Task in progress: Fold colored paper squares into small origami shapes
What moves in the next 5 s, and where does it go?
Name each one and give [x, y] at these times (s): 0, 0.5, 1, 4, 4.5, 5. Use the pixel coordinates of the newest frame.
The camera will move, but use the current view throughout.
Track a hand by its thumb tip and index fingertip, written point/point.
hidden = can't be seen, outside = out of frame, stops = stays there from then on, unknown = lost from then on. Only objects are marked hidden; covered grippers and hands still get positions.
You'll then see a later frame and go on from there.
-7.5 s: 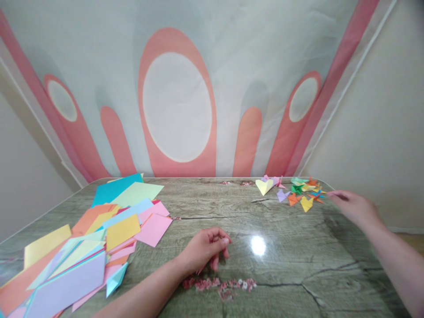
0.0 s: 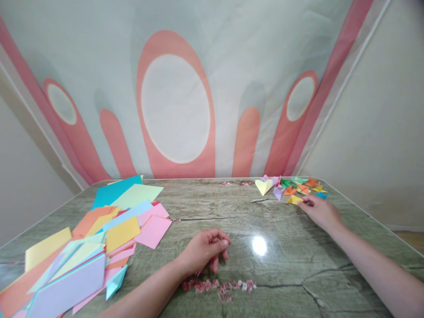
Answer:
golden yellow origami heart: [295, 200] [301, 202] [307, 205] [302, 204] stops

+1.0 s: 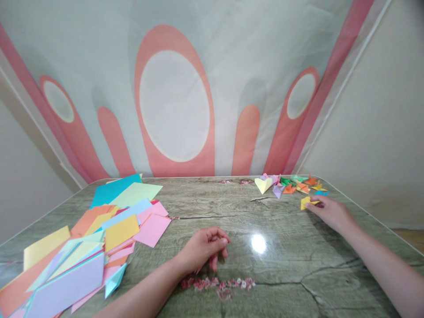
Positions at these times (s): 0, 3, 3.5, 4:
right hand: [307, 203]/[309, 202] [314, 191]/[314, 189] unknown

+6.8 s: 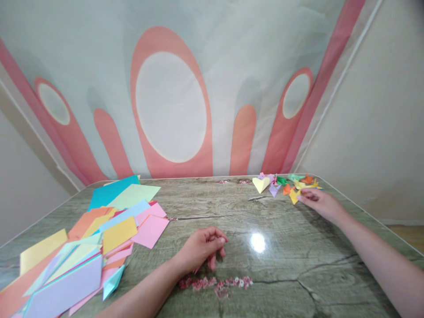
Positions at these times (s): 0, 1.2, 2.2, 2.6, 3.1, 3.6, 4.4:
pink origami piece: [212, 260] [204, 245] [226, 238] [227, 236] [227, 237] [226, 236] [224, 242]
left hand: [227, 241]/[226, 244] [214, 219]/[220, 226] [229, 240]/[228, 226] [230, 239]/[229, 238] [228, 235]/[226, 241] [226, 234]/[226, 238] [231, 243]/[227, 250]

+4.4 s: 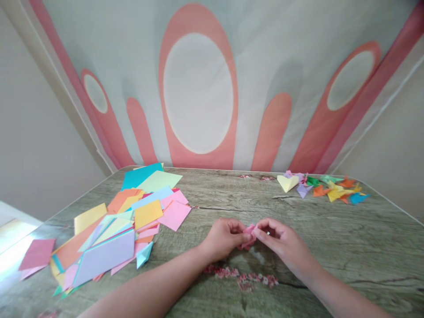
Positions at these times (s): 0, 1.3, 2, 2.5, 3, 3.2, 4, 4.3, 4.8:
left hand: [257, 238]/[251, 244] [256, 232]/[254, 242] [254, 230]/[254, 243] [250, 225]/[245, 239] [249, 228]/[247, 239] [249, 229]/[248, 239] [253, 231]/[251, 238] stops

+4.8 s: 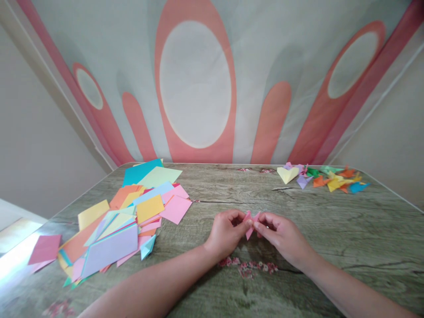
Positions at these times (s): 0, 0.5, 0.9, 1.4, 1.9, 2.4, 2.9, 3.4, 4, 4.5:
left hand: [254, 221]/[249, 228] [253, 220]/[250, 228] [241, 216]/[245, 215] [254, 237]/[256, 236] [252, 237]/[253, 233] [251, 232]/[251, 235] [252, 231]/[250, 232] [250, 227]/[247, 228] stops
right hand: [254, 224]/[257, 233] [254, 222]/[256, 232] [254, 225]/[260, 236] [259, 228]/[257, 231] [258, 233]/[256, 236] [258, 233]/[256, 235] [259, 230]/[257, 233] [256, 226]/[258, 230] stops

